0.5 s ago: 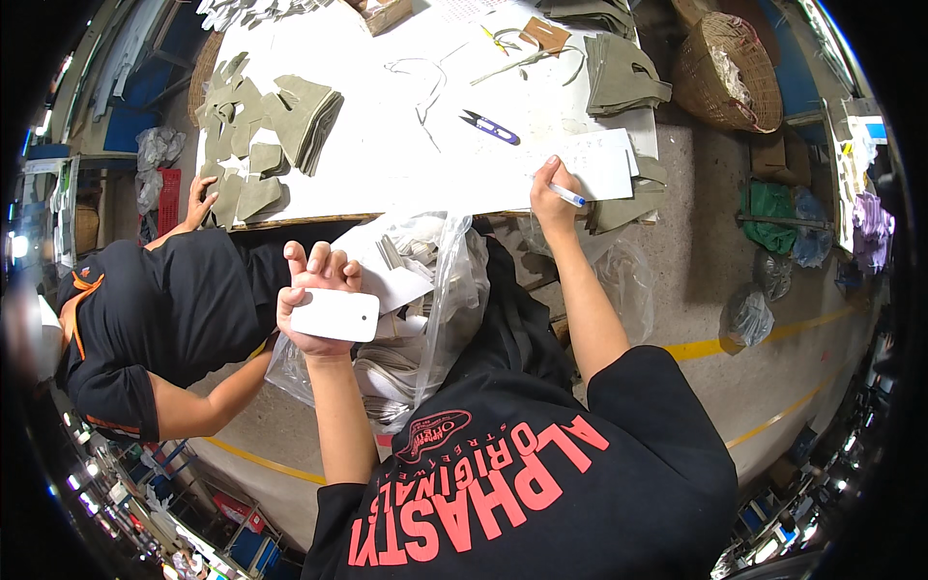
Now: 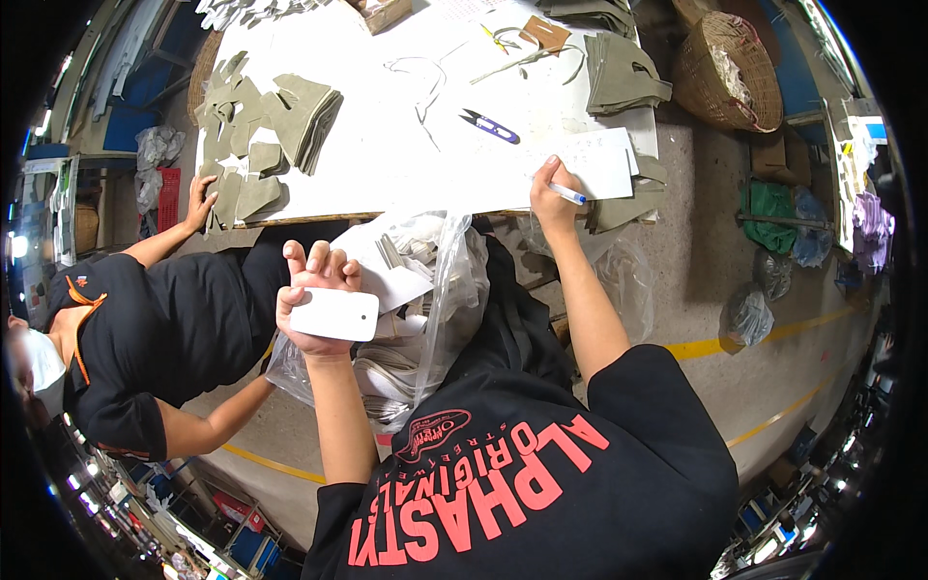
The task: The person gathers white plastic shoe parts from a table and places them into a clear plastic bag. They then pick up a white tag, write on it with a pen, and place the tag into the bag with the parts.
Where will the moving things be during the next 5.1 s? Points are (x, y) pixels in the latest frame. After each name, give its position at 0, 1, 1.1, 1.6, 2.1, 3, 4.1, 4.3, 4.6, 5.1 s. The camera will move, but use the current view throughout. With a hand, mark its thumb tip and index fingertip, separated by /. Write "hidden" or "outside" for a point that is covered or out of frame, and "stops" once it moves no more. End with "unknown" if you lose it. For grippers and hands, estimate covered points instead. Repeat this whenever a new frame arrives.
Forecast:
white paper tag: (335, 315) (334, 315) (333, 315) (329, 326) (310, 395) (344, 366) (363, 289) (362, 322) (371, 311) (371, 311)
blue and white pen: (567, 193) (572, 186) (581, 181) (586, 143) (530, 97) (394, 103) hidden hidden hidden hidden
clear plastic bag of white shoe parts: (399, 319) (399, 319) (399, 319) (399, 319) (399, 319) (399, 319) (399, 319) (399, 319) (398, 298) (402, 298)
left hand: (298, 298)/(291, 254) (303, 296)/(290, 252) (303, 295)/(290, 251) (298, 308)/(286, 261) (277, 389)/(261, 343) (311, 373)/(290, 342) (361, 298)/(352, 286) (341, 302)/(330, 291) (304, 325)/(289, 316) (321, 378)/(321, 379)
right hand: (549, 156)/(543, 177) (558, 154)/(547, 175) (567, 152)/(551, 171) (572, 166)/(583, 132) (524, 113)/(529, 77) (371, 327)/(370, 316) (390, 246)/(386, 238) (376, 265)/(369, 254) (459, 244)/(482, 232) (455, 197)/(464, 172)

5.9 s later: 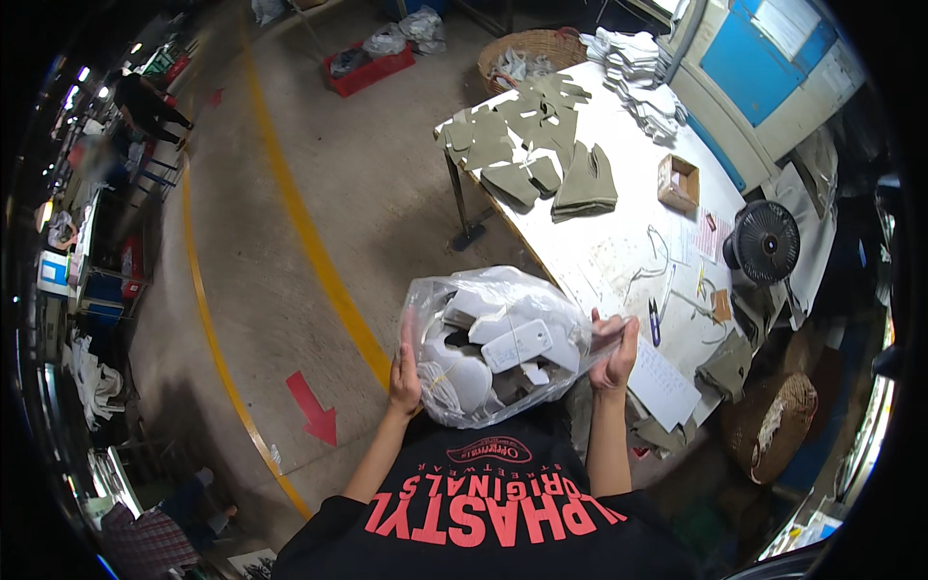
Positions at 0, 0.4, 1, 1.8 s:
white paper tag: (516, 345) (520, 345) (475, 384) (367, 356)
clear plastic bag of white shoe parts: (496, 345) (498, 344) (475, 354) (387, 324)
left hand: (407, 347)/(419, 319) (410, 331)/(429, 328) (416, 313)/(421, 335) (324, 309)/(325, 321)
right hand: (636, 318)/(617, 327) (622, 290)/(614, 318) (596, 359)/(584, 385) (448, 320)/(445, 347)

